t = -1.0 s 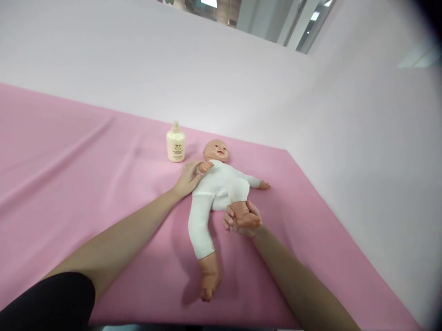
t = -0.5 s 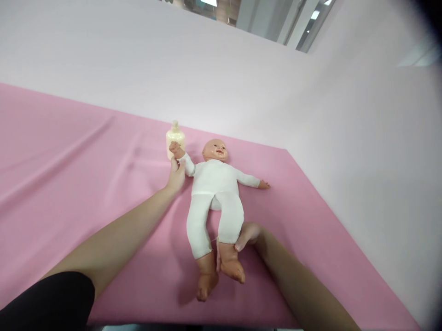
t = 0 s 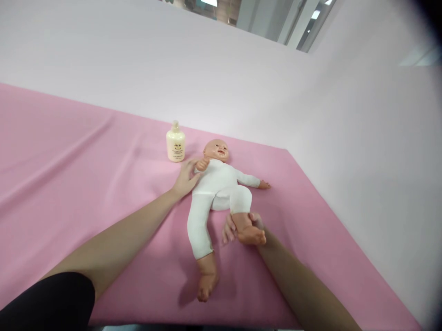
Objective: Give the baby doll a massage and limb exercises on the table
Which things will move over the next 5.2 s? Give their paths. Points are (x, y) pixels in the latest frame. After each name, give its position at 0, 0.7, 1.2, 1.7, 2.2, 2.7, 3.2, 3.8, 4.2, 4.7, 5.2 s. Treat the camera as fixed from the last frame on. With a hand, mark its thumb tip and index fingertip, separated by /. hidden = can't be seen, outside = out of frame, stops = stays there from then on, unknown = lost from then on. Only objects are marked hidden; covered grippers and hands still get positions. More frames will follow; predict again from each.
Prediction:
left hand: (201, 171)/(201, 162) (205, 177)/(212, 170) (186, 159)/(183, 154) (195, 164)/(193, 158) (206, 181)/(212, 171) (206, 180)/(212, 172) (188, 160)/(186, 154) (202, 172)/(202, 164) (206, 179)/(212, 170) (205, 176)/(208, 167) (187, 160)/(184, 152)

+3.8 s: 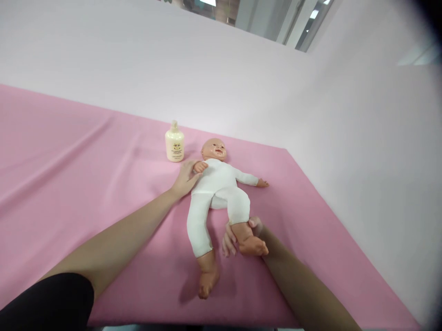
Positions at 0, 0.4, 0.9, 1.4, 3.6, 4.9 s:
left hand: (202, 172)/(201, 164) (206, 179)/(212, 170) (204, 176)/(207, 167) (187, 159)/(183, 152) (175, 158)/(173, 154) (196, 197)/(205, 199)

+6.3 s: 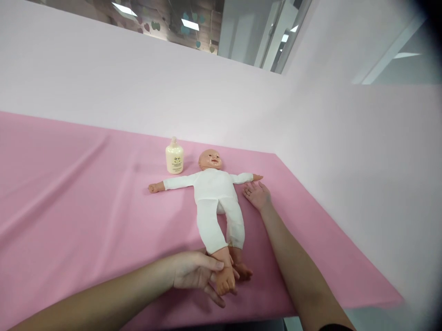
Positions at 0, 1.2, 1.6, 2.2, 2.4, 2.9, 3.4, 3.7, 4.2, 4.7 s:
left hand: (223, 269)/(240, 266) (192, 276)/(204, 278) (196, 239)/(196, 257) (197, 198)/(204, 217) (199, 200)/(206, 216) (198, 264)/(207, 267) (190, 214)/(196, 236) (194, 194)/(203, 212) (203, 227)/(213, 243) (195, 259)/(208, 262)
right hand: (258, 182)/(251, 180) (250, 181)/(253, 176) (238, 183)/(243, 173) (229, 194)/(226, 183) (227, 196)/(221, 188) (251, 181)/(256, 177) (238, 186)/(245, 175) (228, 195)/(224, 186) (233, 191)/(235, 180) (254, 182)/(261, 175)

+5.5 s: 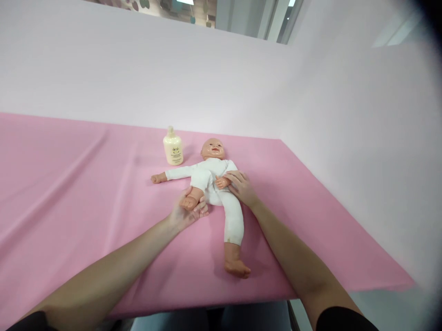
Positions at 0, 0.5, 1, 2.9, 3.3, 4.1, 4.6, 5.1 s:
left hand: (193, 186)/(198, 201) (198, 227)/(209, 237) (190, 192)/(197, 217) (196, 227)/(208, 234) (194, 191)/(200, 209) (203, 198)/(213, 209) (202, 246)/(217, 237) (204, 256)/(220, 251)
right hand: (229, 184)/(224, 177) (249, 171)/(255, 162) unknown

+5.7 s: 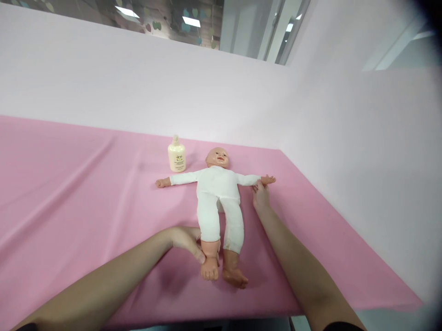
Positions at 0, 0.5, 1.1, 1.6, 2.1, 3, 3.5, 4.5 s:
left hand: (205, 264)/(220, 262) (205, 266)/(220, 261) (194, 233)/(209, 236) (195, 197)/(205, 211) (198, 197)/(209, 209) (197, 237)/(212, 242) (203, 260)/(216, 257) (196, 196)/(205, 211)
right hand: (258, 179)/(265, 174) (258, 179)/(265, 174) (256, 178)/(263, 173) (237, 187)/(241, 177) (230, 192)/(227, 184) (248, 179)/(253, 172) unknown

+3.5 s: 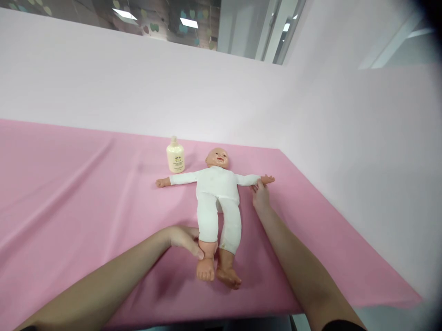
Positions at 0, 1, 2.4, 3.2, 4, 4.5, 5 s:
left hand: (202, 260)/(215, 257) (195, 196)/(203, 211) (198, 260)/(210, 254) (204, 274)/(217, 275) (190, 206)/(202, 225) (199, 198)/(210, 213) (199, 197)/(211, 211)

